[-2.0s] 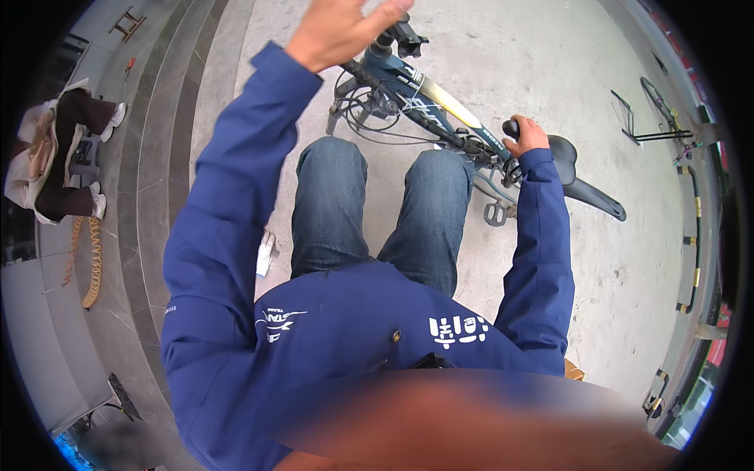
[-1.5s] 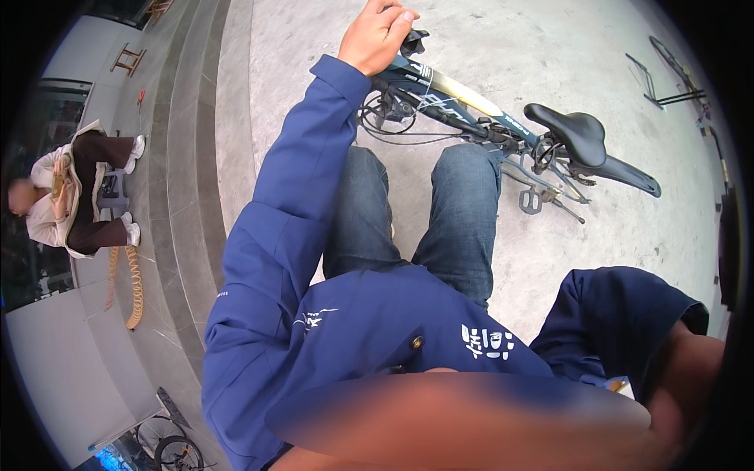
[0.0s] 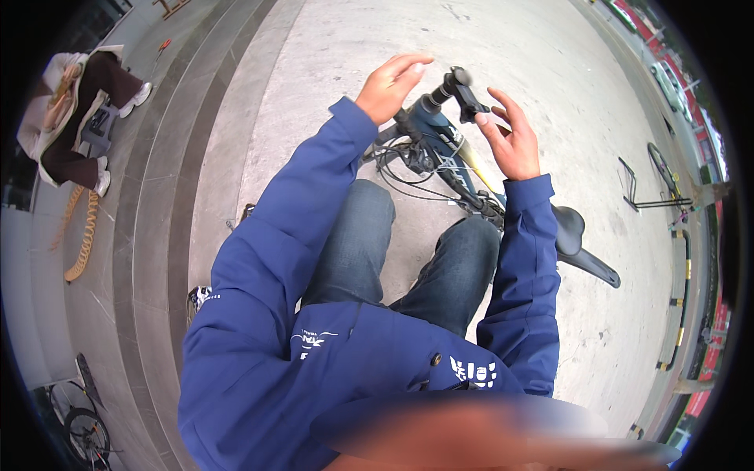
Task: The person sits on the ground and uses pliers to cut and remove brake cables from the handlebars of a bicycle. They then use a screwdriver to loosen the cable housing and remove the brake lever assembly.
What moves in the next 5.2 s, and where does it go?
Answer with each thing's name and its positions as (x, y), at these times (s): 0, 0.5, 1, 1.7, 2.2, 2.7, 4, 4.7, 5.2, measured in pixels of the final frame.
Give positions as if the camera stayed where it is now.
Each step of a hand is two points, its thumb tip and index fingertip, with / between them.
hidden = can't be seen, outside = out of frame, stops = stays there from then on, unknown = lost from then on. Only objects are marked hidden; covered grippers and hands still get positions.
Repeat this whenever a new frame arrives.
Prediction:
left hand: (415, 72)/(425, 66) (295, 286)/(296, 296) (264, 285)/(249, 278) (254, 225)/(269, 210) (380, 197)/(389, 185) (382, 226)/(377, 219) (388, 220)/(393, 206) (384, 176)/(413, 176) (387, 178)/(413, 182)
right hand: (480, 118)/(492, 94) (503, 128)/(509, 111) (490, 177)/(486, 173) (444, 191)/(443, 177) (403, 198)/(405, 182) (387, 223)/(401, 210) (392, 228)/(401, 221) (382, 246)/(388, 233) (375, 257)/(380, 248)

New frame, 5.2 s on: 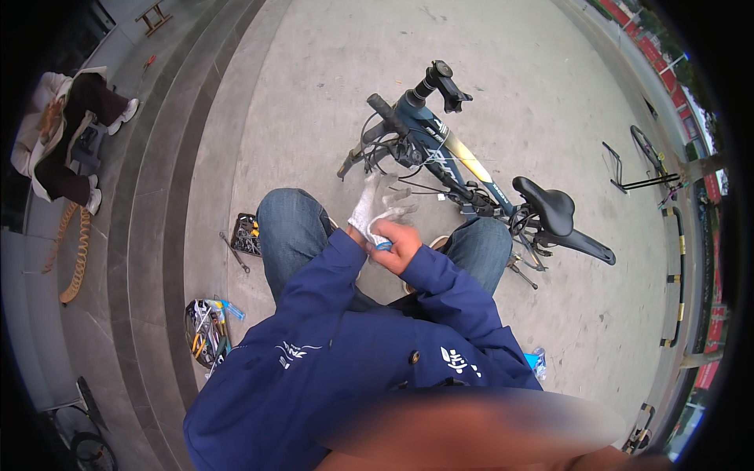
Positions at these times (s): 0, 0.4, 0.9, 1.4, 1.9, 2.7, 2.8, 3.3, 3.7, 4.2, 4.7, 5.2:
left hand: (378, 174)/(402, 177) (373, 187)/(372, 165) (366, 180)/(389, 189) (396, 217)/(394, 212) (388, 215)/(390, 210) (390, 228)/(391, 226) (388, 231)/(388, 226) (380, 216)/(374, 215) (377, 211)/(373, 210) (399, 239)/(398, 234) (389, 219)/(385, 211) (394, 201)/(400, 206)
right hand: (371, 250)/(376, 241) (370, 259)/(375, 254) (373, 265)/(376, 254) (395, 228)/(403, 212) (414, 213)/(415, 199) (389, 211)/(379, 200) (371, 234)/(364, 225) (381, 213)/(374, 207) (379, 208)/(376, 203) (379, 208)/(362, 216) (430, 169)/(375, 163) (481, 179)/(447, 137)

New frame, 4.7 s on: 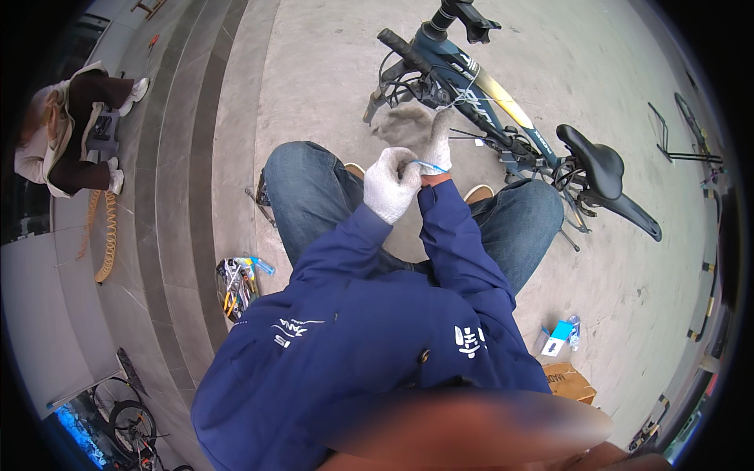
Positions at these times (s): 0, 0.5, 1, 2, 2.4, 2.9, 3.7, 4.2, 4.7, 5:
yellow-handled cable cutter pliers: (230, 303) (230, 303) (230, 303) (230, 303) (230, 303) (230, 303) (230, 303) (230, 303) (230, 282) (231, 262)
left hand: (414, 167)/(409, 158) (419, 147)/(428, 152) (457, 176)/(439, 182) (340, 122)/(389, 96) (321, 121)/(348, 97) (433, 136)/(421, 140) (380, 149)/(376, 146) (237, 278)/(235, 282) (238, 300)/(239, 301) (233, 304)/(230, 304)
right hand: (459, 110)/(395, 105) (519, 124)/(475, 73) (545, 120)/(520, 91) (411, 109)/(424, 92) (400, 174)/(397, 176) (435, 110)/(439, 95) (451, 44)/(454, 33) (574, 105)/(576, 106) (586, 152)/(586, 155) (566, 145)/(567, 148)

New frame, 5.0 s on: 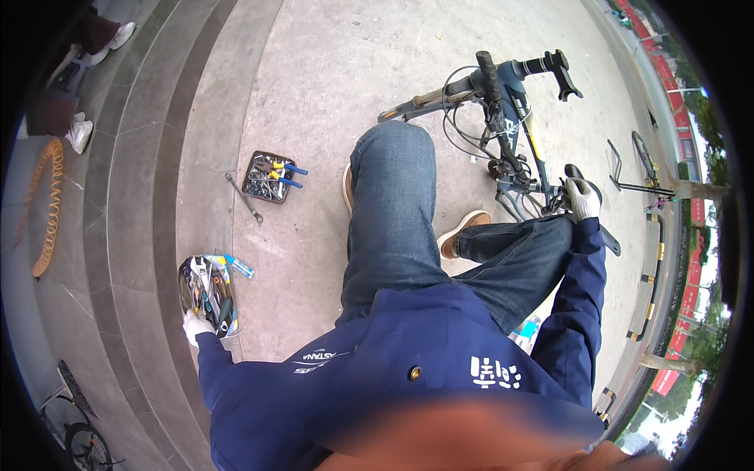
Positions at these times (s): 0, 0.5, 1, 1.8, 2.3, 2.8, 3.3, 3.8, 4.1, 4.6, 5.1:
yellow-handled cable cutter pliers: (233, 265) (325, 177) (527, 171) (527, 172) (530, 170) (530, 170) (521, 166) (492, 168) (490, 168) (491, 164) (481, 171)
left hand: (198, 312)/(193, 311) (307, 186)/(318, 181) (501, 158)/(494, 158) (494, 191)/(491, 188) (496, 196)/(491, 185) (500, 198)/(488, 181) (483, 204)/(480, 182) (478, 132)/(469, 120) (478, 126)/(472, 119) stops
right hand: (568, 179)/(566, 181) (487, 194)/(474, 175) (516, 165)/(498, 166) (518, 163)/(508, 163) (519, 162)/(510, 158) (520, 161)/(510, 158) (512, 160)/(503, 152) (485, 187)/(486, 177) (482, 185)/(484, 179) (484, 181)/(488, 174) (470, 184)/(474, 183)

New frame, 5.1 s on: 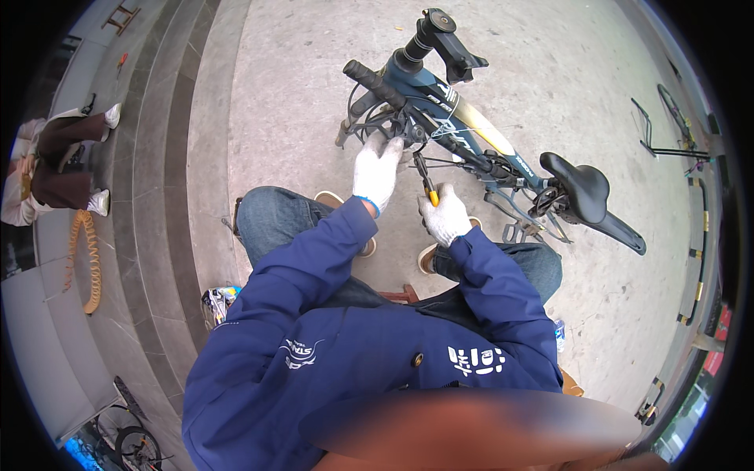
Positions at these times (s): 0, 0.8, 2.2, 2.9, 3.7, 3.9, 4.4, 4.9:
yellow-handled cable cutter pliers: (428, 185) (423, 201) (421, 203) (422, 204) (417, 226) (395, 238) stops
left hand: (398, 141)/(399, 134) (405, 141)/(398, 137) (408, 108)/(408, 104) (400, 114)/(399, 108) (397, 125)/(388, 116) (385, 117)/(383, 112) (502, 71)/(491, 44) (488, 67)/(476, 57)
right hand: (423, 200)/(434, 195) (415, 217)/(419, 215) (413, 220)/(415, 214) (414, 224)/(415, 216) (410, 234)/(420, 231) (420, 178)/(422, 182) (464, 147)/(453, 144) (434, 140)/(423, 139)

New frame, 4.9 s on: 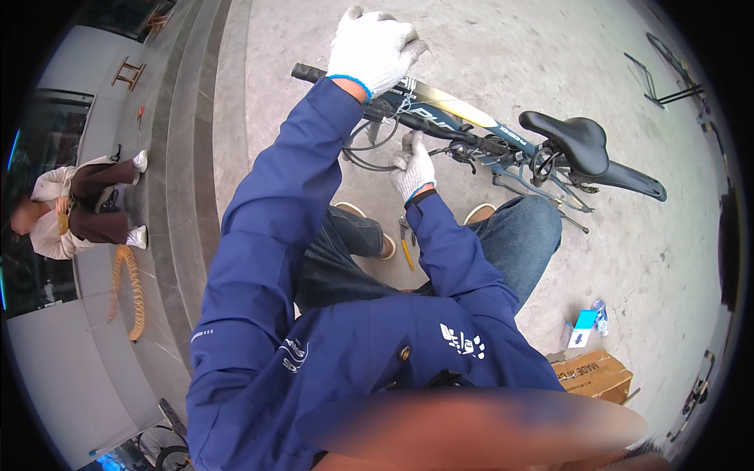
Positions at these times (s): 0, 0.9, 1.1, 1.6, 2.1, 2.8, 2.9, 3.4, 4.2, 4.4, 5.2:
blue bicycle frame with saddle: (459, 119) (458, 119) (455, 118) (455, 119) (452, 119) (453, 113) (453, 113) (453, 113) (449, 117) (446, 116) (440, 121)
black handlebar with brake levers and cables: (401, 117) (406, 119) (398, 118) (404, 134) (404, 129) (403, 109) (403, 109) (393, 110) (397, 130) (385, 141) (372, 158)
left hand: (423, 46)/(414, 41) (419, 47)/(427, 24) (420, 43)/(423, 19) (419, 47)/(427, 28) (401, 40)/(405, 40) (332, 148)/(327, 141) (336, 147)/(331, 141) (354, 147)/(364, 150) (406, 51)/(414, 30) (401, 53)/(408, 19) (304, 135)/(300, 123)
right hand: (420, 132)/(410, 133) (426, 133)/(402, 140) (426, 130)/(407, 142) (404, 154)/(392, 165) (415, 151)/(428, 138) (420, 142)/(427, 127) (419, 142)/(426, 128) (401, 148)/(418, 133) (397, 151)/(407, 145) (380, 161)/(392, 156) (366, 178)/(378, 168)

